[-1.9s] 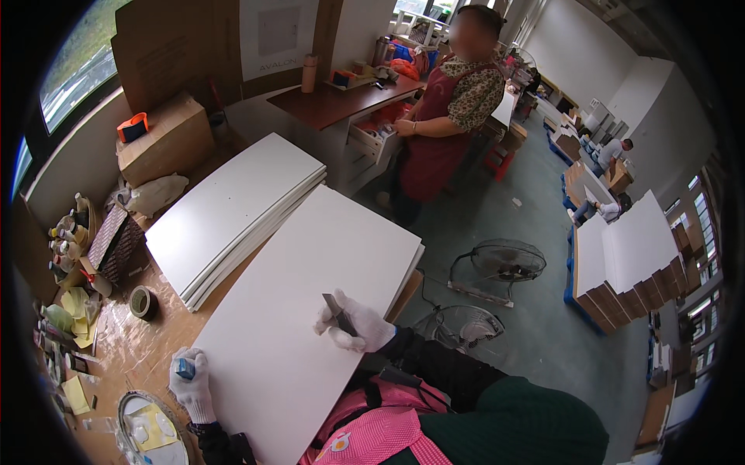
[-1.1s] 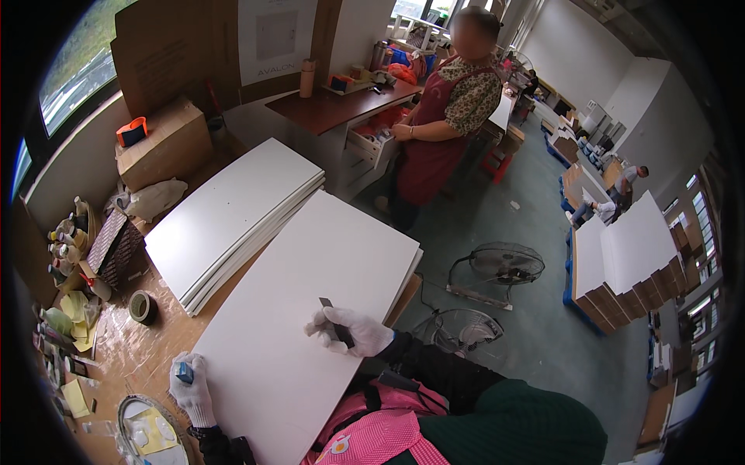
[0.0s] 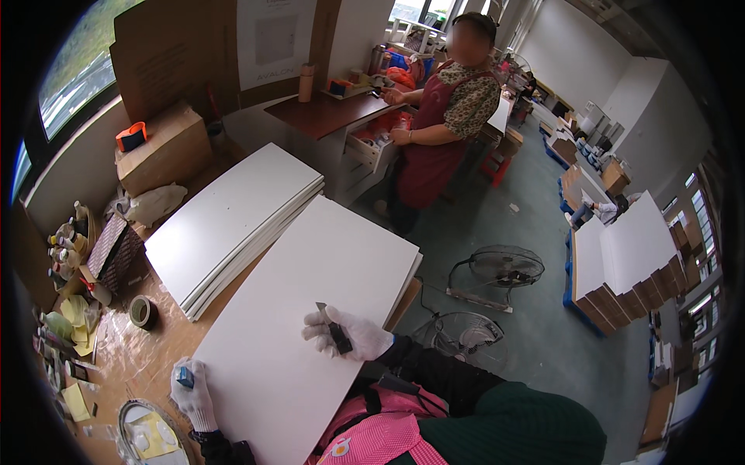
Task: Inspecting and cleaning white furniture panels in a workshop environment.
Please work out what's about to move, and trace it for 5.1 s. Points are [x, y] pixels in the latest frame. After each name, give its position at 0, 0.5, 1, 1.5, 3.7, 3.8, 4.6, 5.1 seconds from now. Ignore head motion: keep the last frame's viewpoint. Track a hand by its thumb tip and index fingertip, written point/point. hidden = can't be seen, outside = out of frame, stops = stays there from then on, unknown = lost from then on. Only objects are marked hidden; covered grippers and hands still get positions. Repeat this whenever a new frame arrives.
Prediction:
black-handled scraper blade: [334, 328] [336, 328] [335, 328] [335, 328] [379, 290] [368, 326] [401, 204] [232, 453]
small blue box: [185, 377] [184, 377] [188, 377] [185, 377] [163, 444] outside outside outside
left hand: [194, 365]/[192, 364] [195, 366]/[194, 367] [196, 368]/[196, 371] [196, 368]/[195, 370] [168, 430]/[184, 424] [186, 456]/[202, 448] [278, 459]/[297, 445] outside
right hand: [331, 305]/[309, 321] [331, 310]/[313, 326] [326, 316]/[312, 327] [328, 318]/[309, 327] [370, 274]/[352, 269] [357, 304]/[337, 304] [401, 185]/[392, 181] [200, 440]/[200, 447]

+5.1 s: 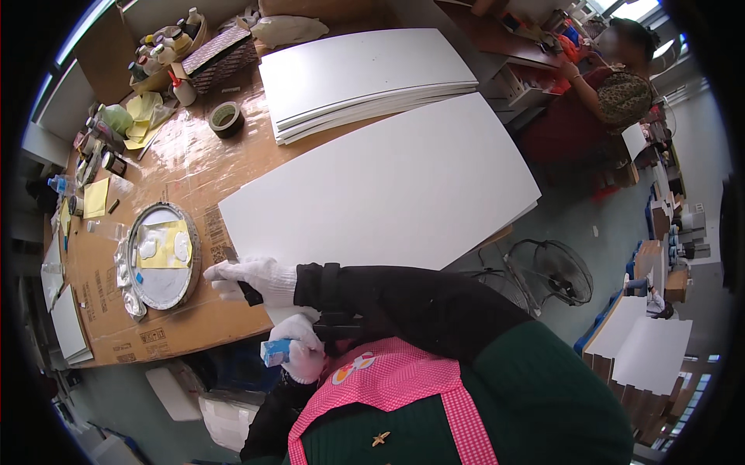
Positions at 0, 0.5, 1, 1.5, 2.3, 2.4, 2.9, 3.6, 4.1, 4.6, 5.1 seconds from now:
white furniture panel: [378, 203] [370, 216] [362, 221] [376, 213] [351, 219] [343, 195] [319, 123] [348, 144] [387, 182] [375, 206] [374, 207]
black-handled scraper blade: [249, 292] [350, 219] [439, 160] [494, 128] [472, 133] [496, 97] hidden hidden [569, 160] [573, 179] [567, 181]
small blue box: [276, 351] [273, 350] [269, 347] [203, 277] [119, 265] [102, 262] hidden hidden hidden hidden hidden
left hand: [301, 349]/[316, 345] [291, 341]/[310, 333] [283, 332]/[302, 325] [215, 259]/[218, 248] [151, 242]/[141, 237] [121, 237]/[108, 234] [98, 224]/[97, 217] [117, 237]/[126, 233] [143, 263]/[153, 255] [160, 270]/[172, 262] [166, 272]/[178, 263]
right hand: [222, 264]/[216, 272] [526, 108]/[520, 102] [449, 141]/[426, 139] [492, 130]/[495, 130] [474, 131]/[468, 141] [498, 101]/[487, 110] [560, 63]/[538, 57] [554, 93]/[535, 87] [594, 135]/[570, 127] [591, 155]/[573, 148] [573, 165]/[568, 150]

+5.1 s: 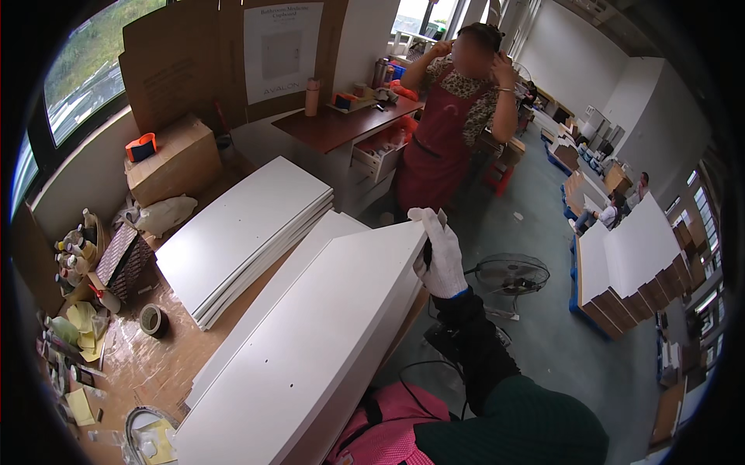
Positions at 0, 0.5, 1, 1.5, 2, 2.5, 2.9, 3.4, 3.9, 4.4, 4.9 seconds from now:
white furniture panel: [303, 349] [303, 350] [302, 351] [302, 355] [307, 364] [300, 366] stops
black-handled scraper blade: [432, 241] [431, 245] [431, 247] [433, 250] [443, 279] [435, 318] [430, 305] [422, 286] [352, 359] stops
left hand: [176, 464]/[181, 455] outside/[185, 455] outside/[188, 456] outside/[191, 459] outside outside outside outside/[165, 462] unknown
right hand: [427, 226]/[419, 214] [434, 212]/[416, 215] [434, 214]/[416, 219] [432, 220]/[417, 223] [440, 252]/[428, 249] [438, 295]/[424, 290] [431, 308]/[417, 309] [407, 289]/[400, 283] [346, 358]/[341, 353] [347, 362]/[337, 354] [350, 362]/[340, 353]

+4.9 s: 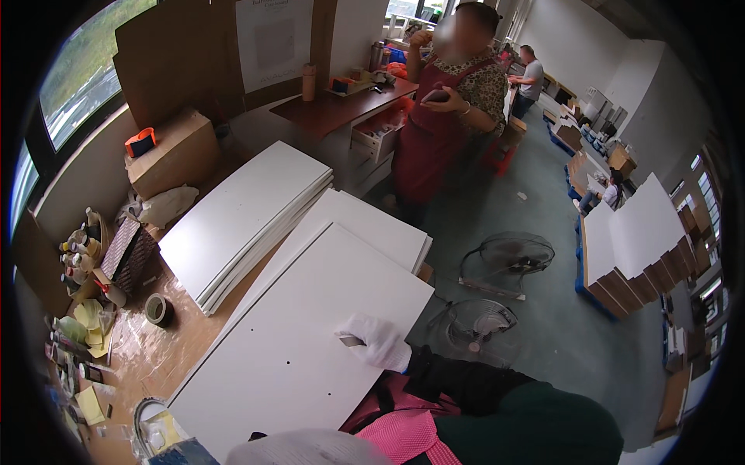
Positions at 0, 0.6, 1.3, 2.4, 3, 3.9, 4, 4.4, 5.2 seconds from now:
black-handled scraper blade: [352, 341] [349, 342] [350, 341] [349, 342] [351, 341] [293, 257] [275, 271] [251, 304] [281, 261]
small blue box: [184, 455] [168, 461] outside outside outside [198, 343] [197, 344] [198, 345] [224, 328]
right hand: [350, 340]/[339, 331] [348, 343]/[337, 334] [347, 342]/[338, 333] [346, 347]/[336, 336] [352, 340]/[338, 332] [293, 263]/[297, 261] [277, 280]/[280, 274] [258, 306]/[258, 301] [292, 258]/[291, 253]

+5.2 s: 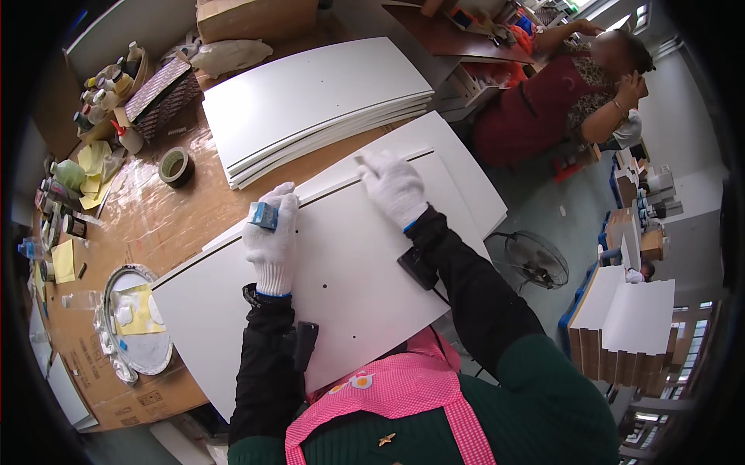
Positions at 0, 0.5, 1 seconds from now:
black-handled scraper blade: [360, 160] [379, 165] [429, 148]
small blue box: [264, 215] [294, 219] [297, 215]
left hand: [281, 199]/[287, 195] [316, 210]/[303, 197] [317, 214]/[306, 197]
right hand: [375, 164]/[374, 157] [401, 161]/[401, 151] [423, 159]/[421, 153]

